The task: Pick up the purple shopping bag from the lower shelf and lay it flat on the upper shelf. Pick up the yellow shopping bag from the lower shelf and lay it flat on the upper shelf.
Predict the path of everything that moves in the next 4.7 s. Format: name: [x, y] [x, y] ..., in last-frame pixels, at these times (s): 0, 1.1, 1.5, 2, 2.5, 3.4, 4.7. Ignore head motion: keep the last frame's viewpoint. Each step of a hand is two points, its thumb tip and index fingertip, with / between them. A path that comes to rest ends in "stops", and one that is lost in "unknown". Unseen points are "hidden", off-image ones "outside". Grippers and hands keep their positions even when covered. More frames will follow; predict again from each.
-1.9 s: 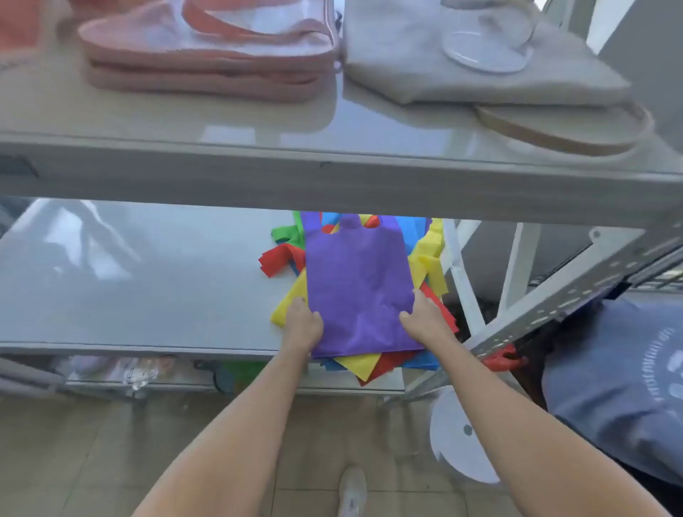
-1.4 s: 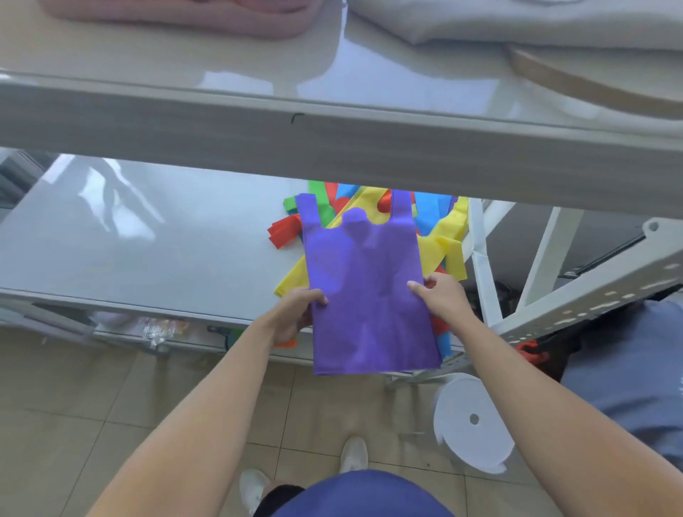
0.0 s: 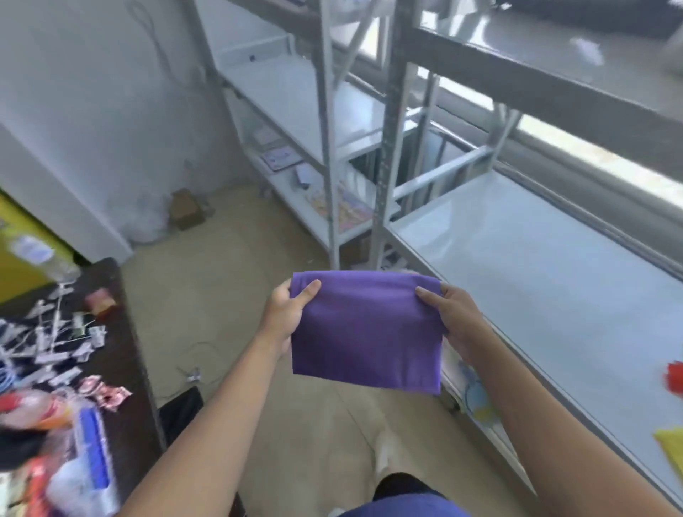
purple shopping bag: [367, 320] [228, 139] [244, 101] [261, 76] [295, 82] [305, 99] [305, 99]
left hand: [320, 282]/[320, 287] [193, 121]/[195, 122] [216, 76]/[219, 77] [238, 55]/[244, 54] [275, 73]/[284, 73] [272, 83]/[280, 75] [304, 219]/[333, 210]
right hand: [415, 292]/[409, 289] [250, 117]/[249, 115] [262, 82]/[263, 81] [275, 63]/[277, 64] [297, 84]/[299, 81] [294, 95]/[312, 88] [262, 251]/[277, 260]

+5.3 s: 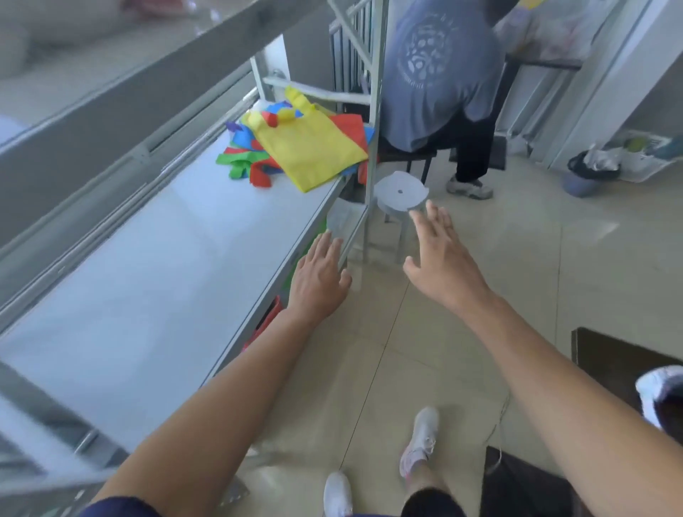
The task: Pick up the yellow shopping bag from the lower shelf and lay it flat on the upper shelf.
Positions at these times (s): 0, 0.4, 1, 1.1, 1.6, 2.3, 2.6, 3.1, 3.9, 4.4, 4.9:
yellow shopping bag: [308, 146] [308, 146] [314, 143] [313, 146] [329, 150] [318, 168] [329, 269] outside outside outside outside
left hand: [345, 272]/[336, 241] [343, 191]/[328, 175] [298, 165]/[279, 172] [295, 163]/[281, 173] [318, 145]/[315, 150] [303, 172]/[304, 179] [331, 305]/[324, 309] outside unknown
right hand: [413, 255]/[419, 209] [411, 156]/[408, 122] [348, 131]/[346, 123] [344, 131]/[343, 125] [327, 123]/[332, 130] [310, 131]/[303, 142] [298, 229]/[285, 239] outside outside unknown

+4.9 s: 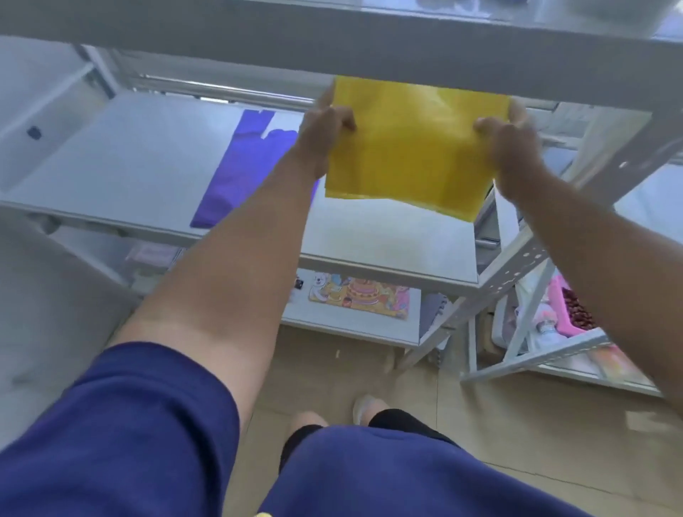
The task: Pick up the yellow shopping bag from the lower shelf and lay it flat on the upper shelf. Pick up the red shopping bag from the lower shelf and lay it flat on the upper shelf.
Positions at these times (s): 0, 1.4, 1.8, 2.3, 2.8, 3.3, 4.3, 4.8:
yellow shopping bag: [414, 141] [391, 194] stops
left hand: [349, 137]/[354, 101] [434, 309]/[445, 256] outside outside outside outside outside outside
right hand: [476, 124]/[478, 117] [523, 307]/[530, 263] outside outside outside outside outside outside

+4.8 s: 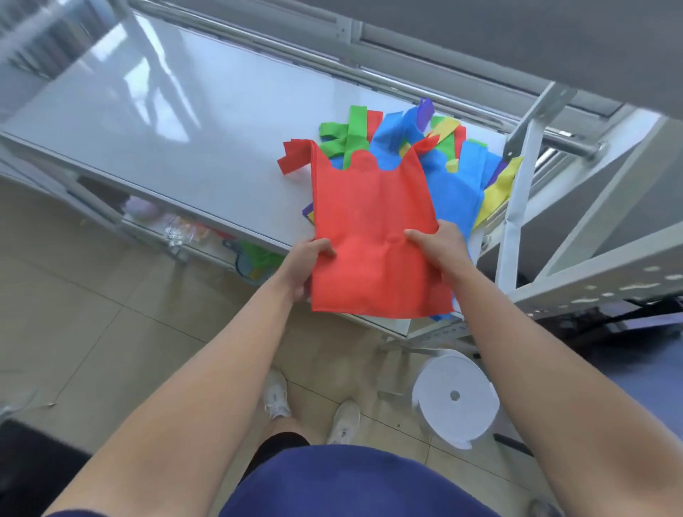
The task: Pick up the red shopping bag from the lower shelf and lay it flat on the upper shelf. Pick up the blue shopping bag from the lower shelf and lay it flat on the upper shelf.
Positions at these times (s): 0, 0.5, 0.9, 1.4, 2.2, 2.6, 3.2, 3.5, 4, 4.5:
red shopping bag: [376, 237] [247, 225] [98, 203] [73, 30] [133, 105] stops
blue shopping bag: [448, 197] [448, 197] [448, 197] [448, 197] [448, 197] [448, 197] [448, 197] [448, 197] [410, 230] [396, 242]
left hand: [337, 255]/[344, 245] [194, 240]/[198, 230] [3, 178]/[17, 178] outside [81, 90]/[83, 88] [81, 109]/[72, 74] [166, 196]/[182, 151] [285, 243]/[294, 208] [345, 219]/[341, 200] [360, 236]/[372, 233]
right hand: [407, 229]/[418, 229] [281, 197]/[288, 200] [140, 174]/[144, 176] [118, 20]/[117, 12] [151, 126]/[155, 120] [134, 133]/[150, 101] [245, 195]/[288, 160] [370, 246]/[412, 223] [443, 263]/[467, 252] [432, 242]/[440, 249]

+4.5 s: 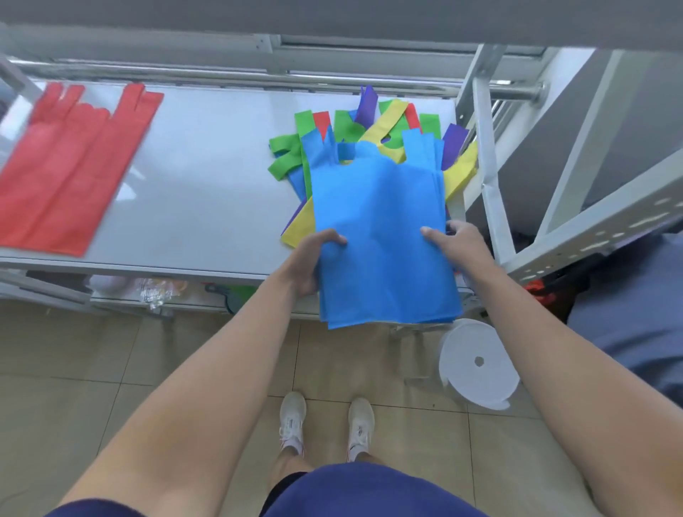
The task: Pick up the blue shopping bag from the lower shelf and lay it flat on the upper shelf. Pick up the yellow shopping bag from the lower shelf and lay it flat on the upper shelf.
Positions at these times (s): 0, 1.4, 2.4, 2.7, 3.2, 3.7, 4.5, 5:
blue shopping bag: [382, 237] [186, 284] [194, 169] [205, 187] [198, 196] [191, 193] stops
yellow shopping bag: [302, 226] [302, 226] [302, 226] [302, 226] [302, 226] [302, 226] [375, 215] [383, 227]
left hand: [350, 246]/[360, 238] [59, 290]/[83, 278] [132, 183]/[131, 176] [144, 193]/[138, 178] [143, 199]/[127, 186] [221, 219]/[217, 193] [318, 233]/[296, 229] [316, 210]/[316, 210]
right hand: [421, 228]/[430, 232] [203, 228]/[195, 227] [226, 169]/[249, 137] [248, 199]/[251, 172] [244, 202]/[247, 185] [312, 225]/[323, 202] [405, 222]/[414, 228] [430, 239]/[435, 230]

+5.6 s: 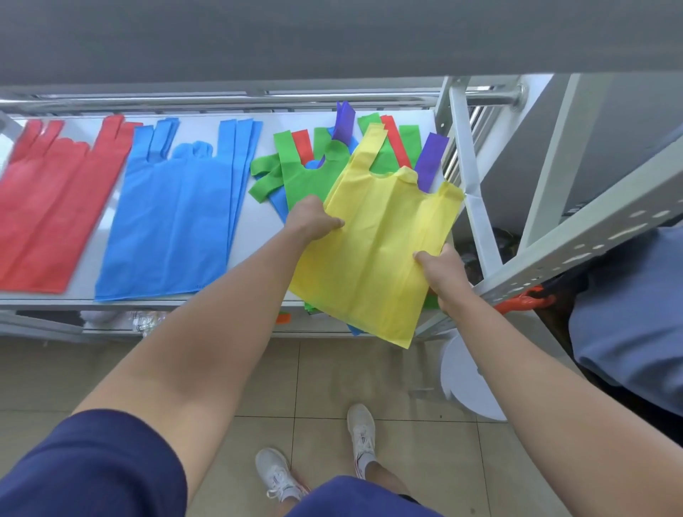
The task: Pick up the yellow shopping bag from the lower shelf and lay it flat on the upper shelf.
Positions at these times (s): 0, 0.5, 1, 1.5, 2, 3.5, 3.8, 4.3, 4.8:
yellow shopping bag: [374, 250] [359, 255] [354, 256] [135, 305] outside outside outside outside outside
left hand: [342, 220]/[322, 218] [319, 229]/[305, 230] [300, 233]/[297, 239] [54, 309]/[63, 308] outside outside outside outside outside
right hand: [419, 251]/[426, 246] [416, 254]/[414, 247] [405, 237]/[406, 236] [178, 242]/[184, 238] outside outside outside outside outside

